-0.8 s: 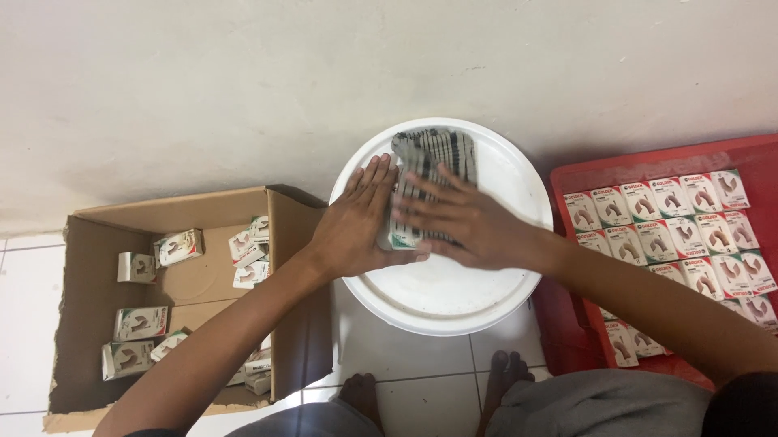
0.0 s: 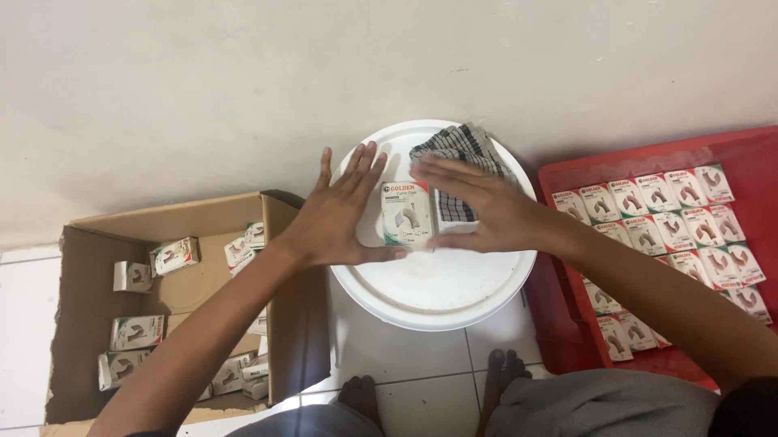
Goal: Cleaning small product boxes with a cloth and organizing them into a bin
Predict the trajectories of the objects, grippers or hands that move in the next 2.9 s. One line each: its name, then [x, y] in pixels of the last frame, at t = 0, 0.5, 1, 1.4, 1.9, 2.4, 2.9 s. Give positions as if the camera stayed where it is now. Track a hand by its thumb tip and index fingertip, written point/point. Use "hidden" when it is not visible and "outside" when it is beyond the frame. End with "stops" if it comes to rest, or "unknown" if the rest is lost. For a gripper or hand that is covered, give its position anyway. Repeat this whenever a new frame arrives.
small white product box with green and red corners: [407, 214] [407, 193] [410, 217] [411, 226] [410, 220] [411, 226] [402, 229]
gray and black checkered cloth: [462, 168] [465, 165] [465, 165] [465, 165] [462, 169] [438, 181] [431, 186]
left hand: [407, 261]/[388, 161] [386, 226]/[392, 153] [395, 213]/[399, 203] [403, 230]/[378, 233] [408, 267]/[380, 188] [420, 262]/[407, 185] [414, 264]/[399, 180]
right hand: [433, 246]/[417, 180] [423, 229]/[410, 162] [426, 214]/[419, 203] [424, 229]/[440, 225] [448, 253]/[435, 199] [436, 234]/[415, 205] [426, 265]/[400, 230]

